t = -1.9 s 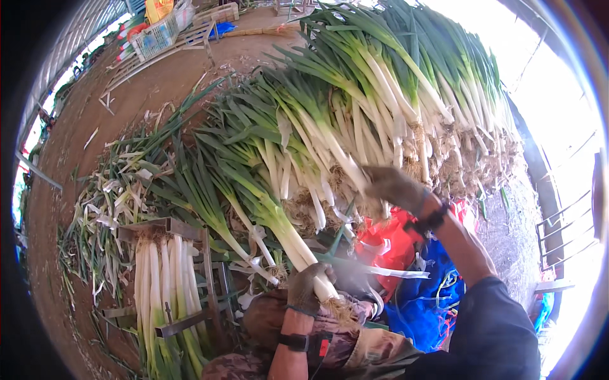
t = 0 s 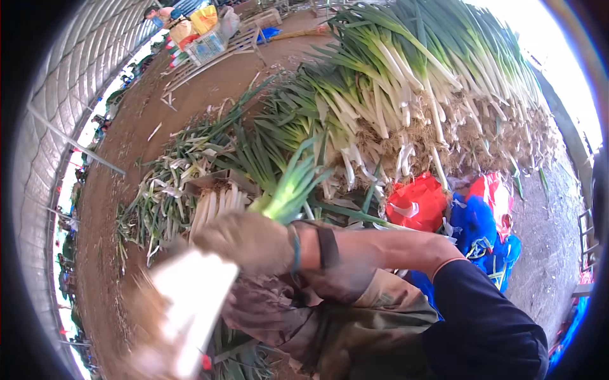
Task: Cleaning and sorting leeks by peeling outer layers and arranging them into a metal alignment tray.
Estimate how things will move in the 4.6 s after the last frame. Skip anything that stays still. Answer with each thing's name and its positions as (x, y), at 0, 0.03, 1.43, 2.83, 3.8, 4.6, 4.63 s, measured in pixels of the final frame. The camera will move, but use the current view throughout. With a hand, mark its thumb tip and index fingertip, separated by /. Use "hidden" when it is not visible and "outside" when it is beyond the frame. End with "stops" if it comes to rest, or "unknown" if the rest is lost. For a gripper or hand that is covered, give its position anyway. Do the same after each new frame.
bunch of leeks: (249, 228) (244, 224) (274, 210) (175, 221) hidden (172, 259) (172, 259)
left hand: (218, 278)/(225, 267) (203, 270)/(211, 258) (299, 224)/(290, 200) (177, 209)/(165, 189) unknown
right hand: (227, 249)/(209, 232) (215, 241)/(199, 223) (235, 207)/(229, 196) (294, 263)/(269, 258) (232, 234)/(225, 229) (212, 245)/(207, 236) (213, 247)/(208, 238)

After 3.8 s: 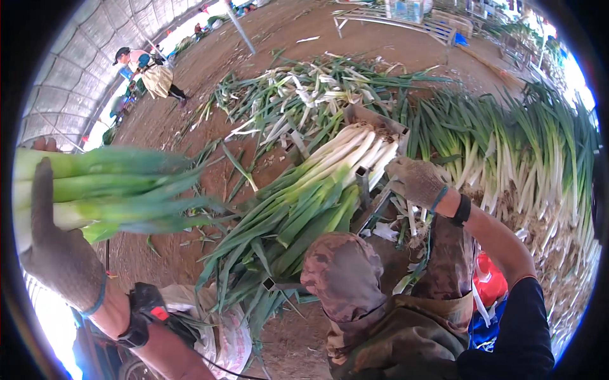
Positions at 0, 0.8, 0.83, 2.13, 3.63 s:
bunch of leeks: (67, 190) (287, 155) (286, 155) (290, 150) (308, 161)
left hand: (49, 164)/(47, 148) (274, 168)/(273, 161) (279, 165)/(278, 159) (285, 156)/(282, 154) (301, 177)/(291, 169)
right hand: (394, 186)/(390, 176) (336, 173)/(332, 161) (335, 176)/(332, 164) (324, 189)/(312, 178) (334, 153)/(343, 135)

